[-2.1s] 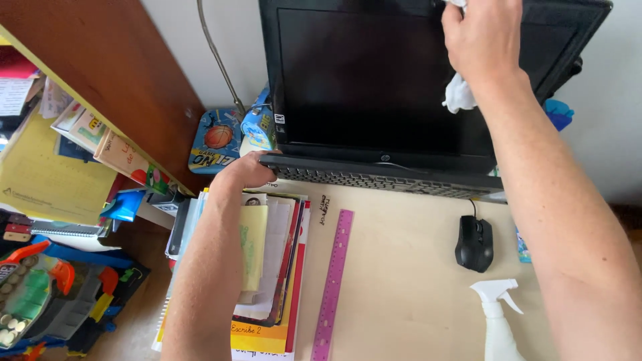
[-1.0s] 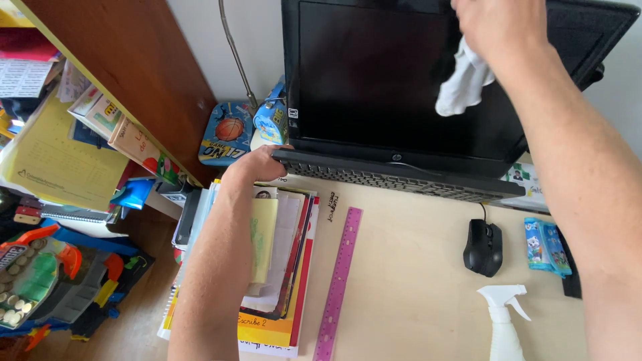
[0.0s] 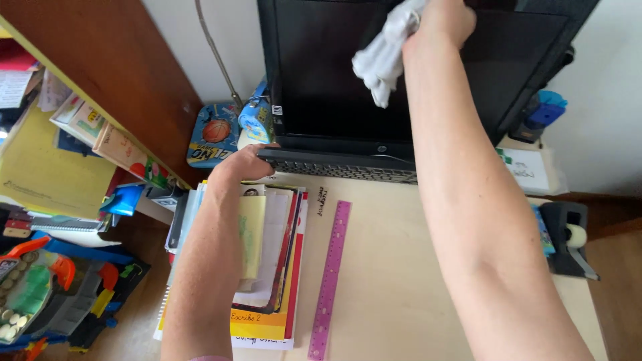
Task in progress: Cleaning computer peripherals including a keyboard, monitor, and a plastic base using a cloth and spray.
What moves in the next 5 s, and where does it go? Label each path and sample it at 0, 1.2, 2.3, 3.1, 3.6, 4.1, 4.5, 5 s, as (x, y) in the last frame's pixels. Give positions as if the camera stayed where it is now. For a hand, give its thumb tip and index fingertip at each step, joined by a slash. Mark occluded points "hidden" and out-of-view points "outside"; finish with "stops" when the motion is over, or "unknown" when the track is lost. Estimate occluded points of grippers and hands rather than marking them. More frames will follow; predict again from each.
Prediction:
white cloth: (386, 52) (390, 80) (339, 153) (538, 81) (602, 221) outside outside outside
black keyboard: (379, 167) (380, 171) (362, 173) (369, 151) (387, 158) stops
white spray bottle: (498, 324) (498, 324) (498, 324) (498, 324) (498, 324) (498, 324) outside outside
left hand: (271, 172)/(280, 155) (271, 173)/(279, 151) (274, 178)/(279, 162) (264, 155)/(266, 131) (248, 143)/(238, 128) (355, 180)/(363, 162) outside/(526, 358) (485, 353)/(455, 300)
right hand: (429, 6)/(433, 9) (414, 60)/(407, 40) (327, 131)/(331, 137) (611, 172)/(616, 167) unknown

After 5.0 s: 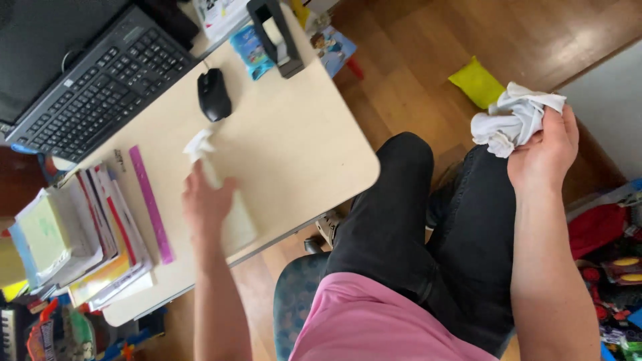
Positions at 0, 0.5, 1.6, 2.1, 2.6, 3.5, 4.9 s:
white cloth: (513, 119) (427, 76) outside outside outside outside outside
white spray bottle: (226, 206) (171, 231) (169, 205) stops
black plastic base with stem: outside outside outside outside outside (273, 63) (254, 63)
left hand: (233, 180)/(199, 160) (201, 177)/(182, 162) outside outside outside outside outside
right hand: (546, 106)/(538, 106) (457, 45)/(461, 45) outside outside outside outside outside

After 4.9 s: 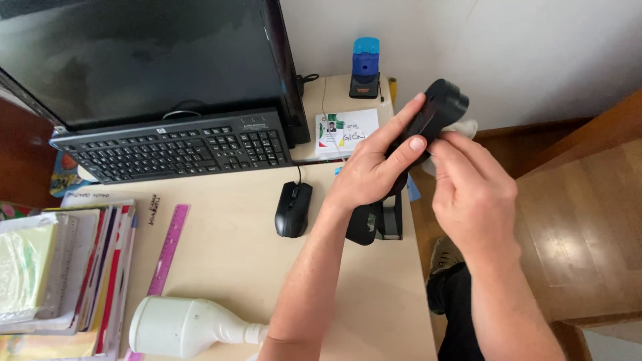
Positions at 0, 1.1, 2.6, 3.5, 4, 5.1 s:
white cloth: (459, 131) (497, 121) (484, 156) (415, 167) (424, 162) (389, 186)
black traffic-light lamp body: (426, 122) (424, 136) (381, 139) (402, 124) (397, 123) (400, 112)
black plastic base with stem: (363, 223) (369, 230) (366, 238) (366, 223) (372, 223) (366, 223)
left hand: (427, 138)/(424, 91) (403, 144)/(424, 104) (345, 121)/(415, 135) (382, 126)/(395, 77) (373, 131)/(384, 77) (389, 122)/(394, 77)
right hand: (440, 146)/(428, 143) (447, 148)/(441, 134) (513, 137)/(512, 126) (421, 159)/(414, 158) (426, 152)/(428, 141) (404, 179)/(404, 207)

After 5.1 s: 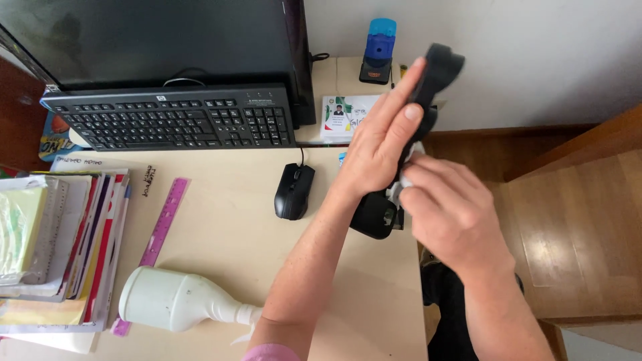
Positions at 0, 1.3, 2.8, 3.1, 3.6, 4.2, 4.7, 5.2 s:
white cloth: (404, 178) hidden (374, 279) (376, 271) (366, 276) (348, 237) (348, 245) (358, 241)
black traffic-light lamp body: (425, 100) (324, 97) (305, 155) (313, 150) (313, 151) (331, 127) (285, 119) (332, 125)
black plastic base with stem: (374, 215) (374, 200) (350, 250) (351, 248) (342, 251) (334, 210) (335, 211) (344, 210)
left hand: (414, 110)/(422, 63) (283, 89)/(353, 76) (275, 161)/(345, 95) (292, 157)/(359, 99) (287, 169)/(353, 108) (326, 192)/(362, 101) (269, 160)/(305, 61) (321, 187)/(360, 88)
right hand: (422, 172)/(419, 201) (371, 178)/(370, 176) (344, 227)/(362, 232) (349, 221)/(366, 233) (346, 219)/(359, 234) (353, 201)/(352, 203) (353, 201)/(362, 215) (361, 199)/(367, 209)

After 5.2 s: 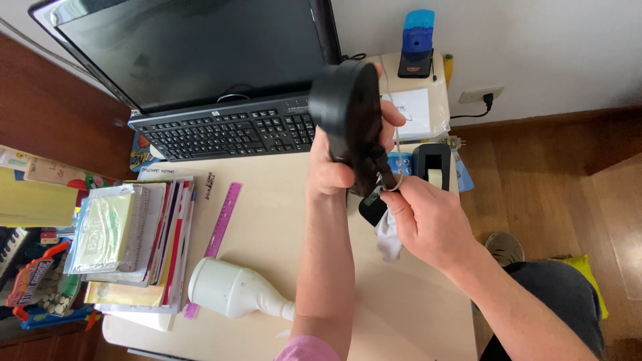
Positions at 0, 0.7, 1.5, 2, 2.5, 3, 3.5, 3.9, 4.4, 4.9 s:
white cloth: (388, 237) (388, 237) (406, 237) (413, 242) (407, 249) (400, 250) (401, 244) (404, 250) (410, 243) (409, 248)
black traffic-light lamp body: (350, 122) (374, 123) (380, 127) (378, 128) (380, 120) (364, 137) (364, 144) (363, 136) (343, 118) (335, 137)
black plastic base with stem: (374, 206) (370, 211) (386, 211) (392, 209) (384, 213) (381, 217) (384, 214) (386, 215) (397, 208) (383, 230)
left hand: (339, 182)/(379, 84) (374, 176)/(419, 114) (388, 195)/(414, 91) (392, 196)/(413, 96) (380, 170)/(409, 114) (370, 209)/(396, 87) (362, 213)/(403, 94) (367, 208)/(391, 82) (321, 135)/(359, 60) (290, 137)/(376, 76)
right hand: (390, 194)/(398, 204) (391, 192)/(391, 198) (402, 186)/(407, 195) (406, 184)/(410, 192) (400, 187)/(409, 200) (394, 195)/(402, 206) (396, 200)/(403, 203) (398, 198)/(406, 205) (418, 183)/(425, 203) (417, 197)/(399, 203)

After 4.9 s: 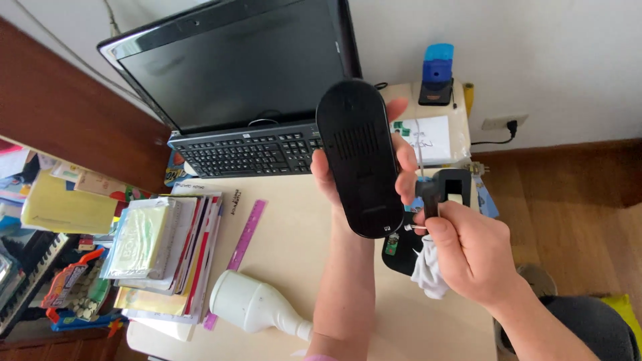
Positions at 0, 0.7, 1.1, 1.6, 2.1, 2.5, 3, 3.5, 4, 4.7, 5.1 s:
white cloth: (429, 269) (428, 289) (437, 291) (417, 269) (418, 265) (410, 259) (409, 248) (427, 266) (446, 276) (449, 264) (403, 266)
black traffic-light lamp body: (359, 158) (364, 168) (368, 162) (370, 165) (391, 161) (403, 156) (392, 166) (375, 161) (351, 212) (363, 281) (375, 276)
black plastic base with stem: (403, 250) (396, 267) (402, 274) (398, 242) (403, 233) (394, 233) (390, 228) (397, 239) (398, 252) (400, 281) (400, 281)
left hand: (318, 158)/(398, 104) (323, 174)/(403, 113) (332, 162)/(407, 102) (342, 194)/(402, 111) (383, 212)/(422, 115) (400, 203)/(422, 147) (396, 220)/(417, 154) (382, 217)/(398, 155) (358, 233)/(362, 184) (351, 283)/(393, 252) (369, 272)/(397, 264)
right hand: (437, 218)/(420, 224) (426, 218)/(407, 240) (435, 211)/(414, 239) (421, 222)/(422, 231) (422, 214)/(430, 226) (423, 213)/(426, 227) (413, 213)/(413, 216) (402, 221)/(400, 218) (420, 239)/(415, 241) (447, 264)/(421, 235) (392, 268)/(390, 258)

